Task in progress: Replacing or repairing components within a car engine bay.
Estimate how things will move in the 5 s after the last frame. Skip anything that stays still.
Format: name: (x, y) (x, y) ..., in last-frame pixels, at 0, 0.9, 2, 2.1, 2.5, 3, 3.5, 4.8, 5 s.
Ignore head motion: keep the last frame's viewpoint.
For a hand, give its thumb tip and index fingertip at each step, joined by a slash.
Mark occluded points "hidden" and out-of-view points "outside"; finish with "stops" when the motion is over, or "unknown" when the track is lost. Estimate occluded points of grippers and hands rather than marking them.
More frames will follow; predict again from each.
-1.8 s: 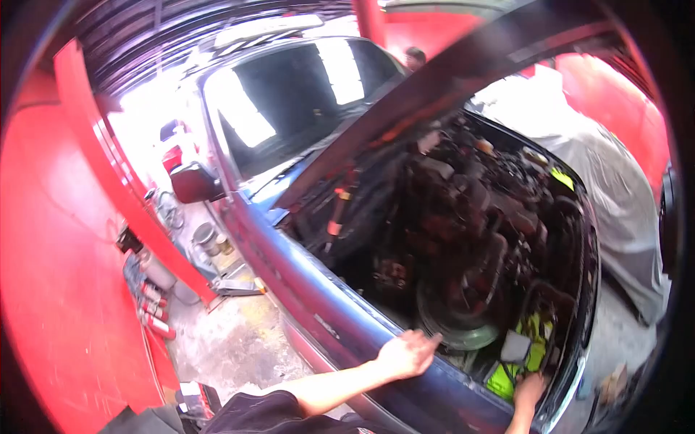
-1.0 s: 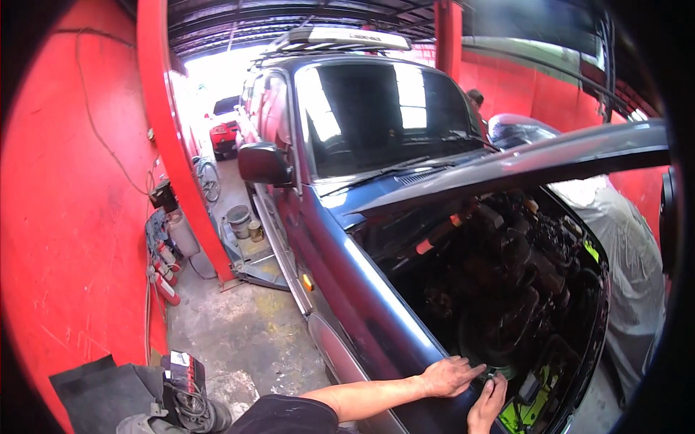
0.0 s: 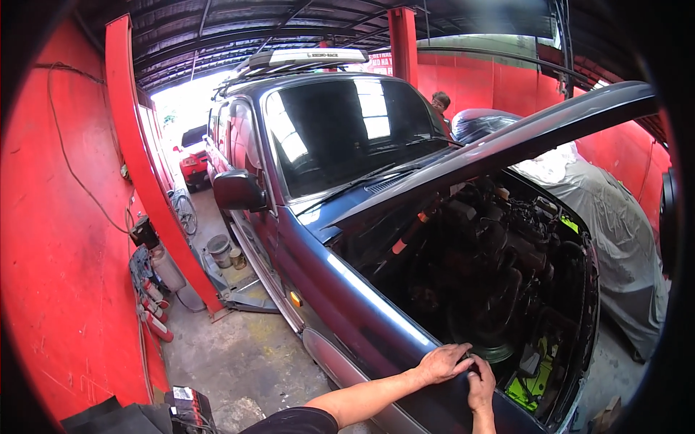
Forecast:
roll of black electrical tape: (470, 359) (471, 368) (478, 366) (479, 371) (472, 374) (459, 364) (472, 367) stops
left hand: (470, 360)/(468, 342) (468, 368)/(470, 356) (473, 371)/(472, 362) (475, 372)/(473, 364) (465, 374)/(466, 369) (450, 371)/(456, 364) (467, 373)/(468, 367) (469, 375)/(470, 365) (463, 378)/(469, 368)
right hand: (471, 374)/(474, 358) (469, 371)/(474, 363) (473, 372)/(481, 362) (474, 373)/(483, 364) (470, 378)/(478, 372) (453, 377)/(462, 368) (468, 381)/(477, 366) (468, 380)/(475, 373) (470, 379)/(475, 372)

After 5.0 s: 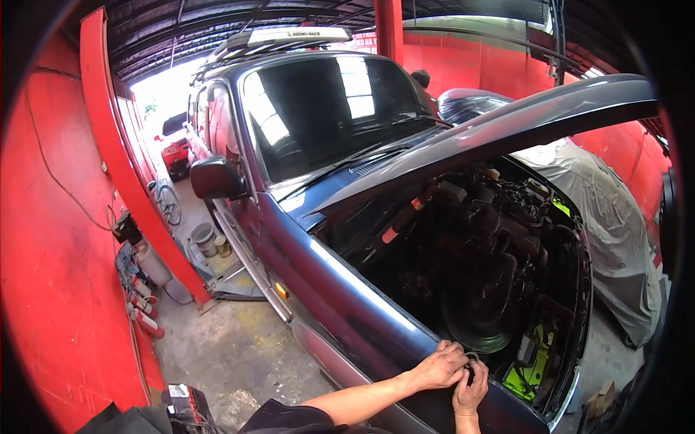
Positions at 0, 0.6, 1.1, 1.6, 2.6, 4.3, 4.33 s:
roll of black electrical tape: (470, 360) (471, 362) (466, 361) (466, 360) (464, 358) (509, 346) (511, 346)
left hand: (460, 370)/(465, 360) (462, 368)/(469, 358) (458, 370)/(461, 363) (507, 395)/(506, 388) outside (499, 349)/(517, 336) (498, 348)/(517, 336)
right hand: (467, 371)/(472, 364) (468, 369)/(473, 363) (464, 370)/(467, 363) (463, 369)/(475, 357) (454, 369)/(466, 359) (497, 348)/(515, 348) (496, 347)/(515, 347)

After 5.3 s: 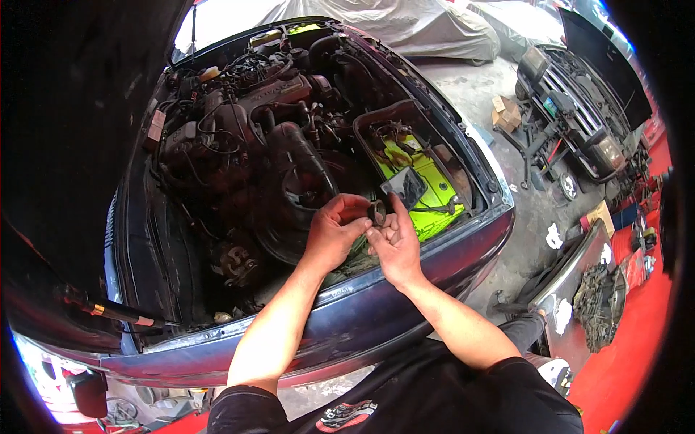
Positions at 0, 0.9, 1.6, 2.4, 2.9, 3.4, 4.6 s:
roll of black electrical tape: (378, 213) (378, 212) (386, 210) (386, 218) (389, 224) (379, 218) (382, 222)
left hand: (367, 223)/(366, 204) (375, 223)/(371, 204) (375, 224)/(374, 211) stops
right hand: (370, 231)/(387, 197) (377, 229)/(379, 206) (379, 226)/(382, 205) (382, 227)/(382, 213) (389, 230)/(383, 226) (380, 231)/(380, 231) (381, 232)/(379, 230)

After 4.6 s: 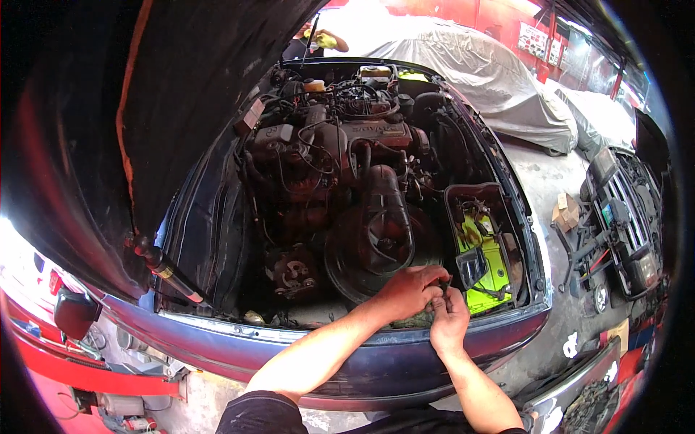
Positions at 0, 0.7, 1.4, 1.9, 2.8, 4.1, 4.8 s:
right hand: (436, 297)/(436, 295) (434, 296)/(434, 295) (437, 298)/(437, 288) (445, 298)/(443, 285) (441, 298)/(443, 284) (442, 302)/(446, 288) (435, 299)/(443, 282)

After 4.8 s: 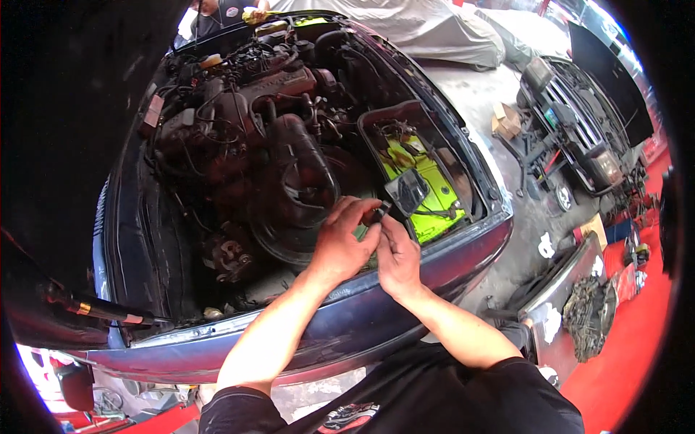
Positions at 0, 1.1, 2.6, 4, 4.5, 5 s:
roll of black electrical tape: (381, 212) (399, 235) (408, 238) stops
left hand: (374, 225)/(375, 202) (394, 243)/(397, 223) (402, 251)/(394, 232) (396, 247)/(397, 235) stops
right hand: (378, 237)/(381, 216) (401, 242)/(396, 226) (401, 250)/(409, 225) (399, 250)/(403, 240) stops

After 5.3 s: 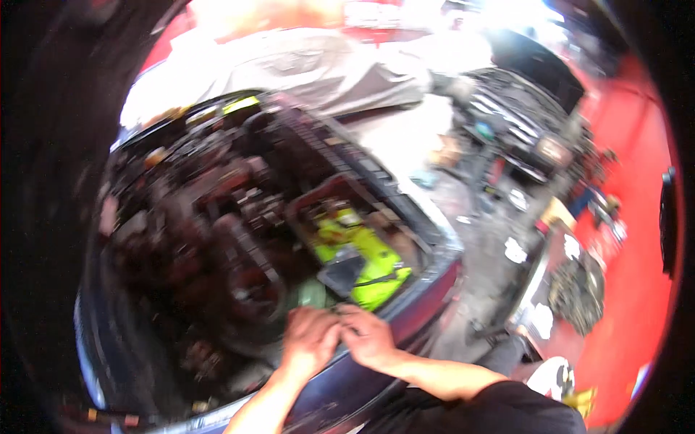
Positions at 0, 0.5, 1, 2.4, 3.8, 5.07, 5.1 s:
roll of black electrical tape: (338, 312) (333, 315) (337, 316) (344, 314) (358, 309) stops
left hand: (340, 326)/(335, 321) (327, 325)/(328, 320) (336, 332)/(338, 325) (342, 329)/(335, 307) (353, 322)/(350, 310) (341, 318)/(338, 312) (343, 318)/(340, 312)
right hand: (340, 326)/(341, 316) (332, 331)/(333, 321) (339, 328)/(337, 318) (346, 335)/(344, 317) (361, 311)/(353, 316) (353, 318)/(355, 308) (354, 318)/(356, 307)

